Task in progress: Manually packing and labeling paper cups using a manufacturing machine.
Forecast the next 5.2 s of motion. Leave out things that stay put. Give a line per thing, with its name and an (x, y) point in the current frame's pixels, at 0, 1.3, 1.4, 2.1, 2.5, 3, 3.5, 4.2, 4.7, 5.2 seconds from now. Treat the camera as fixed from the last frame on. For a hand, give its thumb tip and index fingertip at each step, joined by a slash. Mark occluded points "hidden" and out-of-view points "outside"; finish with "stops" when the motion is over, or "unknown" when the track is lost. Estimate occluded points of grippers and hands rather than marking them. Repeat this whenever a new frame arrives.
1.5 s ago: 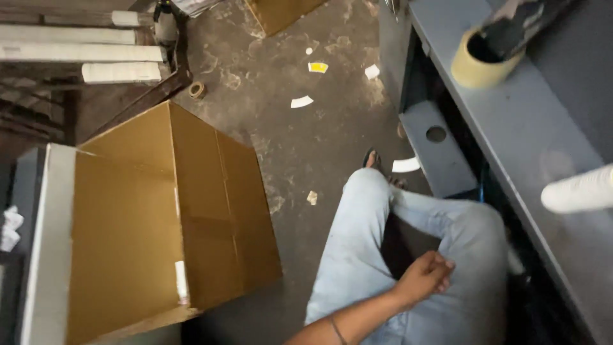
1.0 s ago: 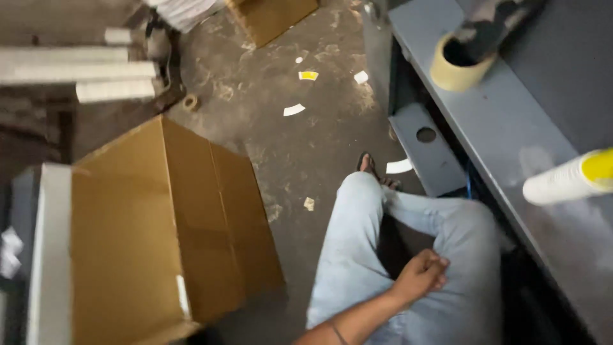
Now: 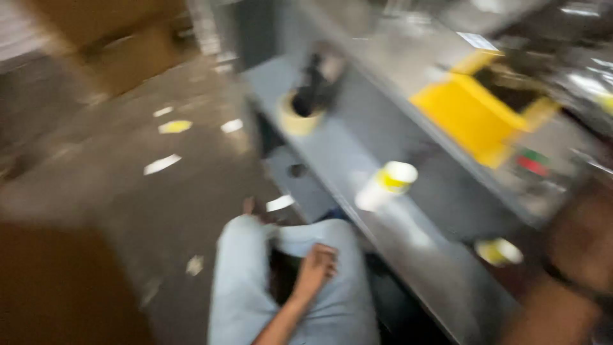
left hand: (326, 252)/(332, 254) (325, 275)/(323, 264) (323, 272)/(322, 264) (319, 266)/(320, 260) stops
right hand: (531, 128)/(496, 132) (549, 145)/(563, 178) (548, 143)/(562, 176) (542, 144)/(546, 176) (543, 146)/(546, 175) (539, 145)/(541, 175) (541, 144)/(544, 175) (541, 145)/(543, 174) (541, 146)/(543, 175) (539, 148)/(552, 175)

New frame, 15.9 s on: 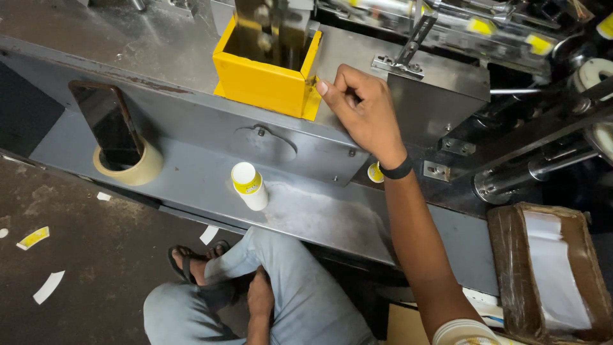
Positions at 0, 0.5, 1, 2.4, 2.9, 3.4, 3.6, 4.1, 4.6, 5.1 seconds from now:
tall stack of yellow and white paper cups: hidden hidden hidden hidden hidden hidden (301, 259) (347, 218) (294, 193) (282, 189)
left hand: (264, 275)/(263, 267) (263, 274)/(263, 269) (263, 275)/(263, 268) (269, 270)/(265, 261) (270, 268)/(267, 259) (262, 263)/(256, 254) (235, 275)/(218, 238) (250, 267)/(286, 256) (248, 273)/(248, 262) (252, 273)/(254, 262)
right hand: (322, 85)/(348, 102) (322, 86)/(349, 104) (322, 85)/(348, 102) (540, 122)/(564, 114) unknown

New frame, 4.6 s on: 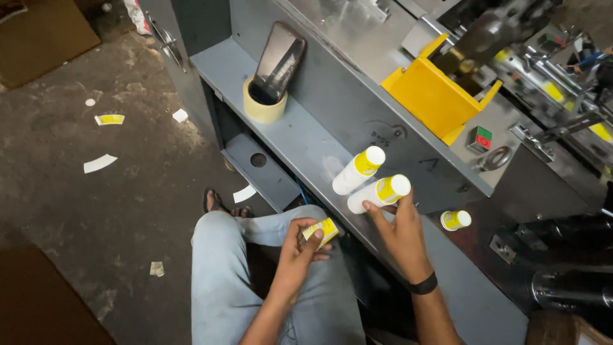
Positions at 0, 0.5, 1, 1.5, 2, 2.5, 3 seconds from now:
short stack of yellow and white paper cups: (321, 233) (326, 236) (356, 251) (465, 215) (457, 216) stops
left hand: (318, 232)/(317, 225) (322, 234)/(323, 228) (331, 232)/(345, 220) (307, 229)/(326, 240) (292, 241)/(298, 247) (292, 238)/(293, 246) (293, 237)/(293, 245)
right hand: (367, 204)/(387, 185) (384, 189)/(409, 160) (353, 256)/(355, 235) (469, 212)/(483, 206) (482, 240)/(514, 228) outside outside

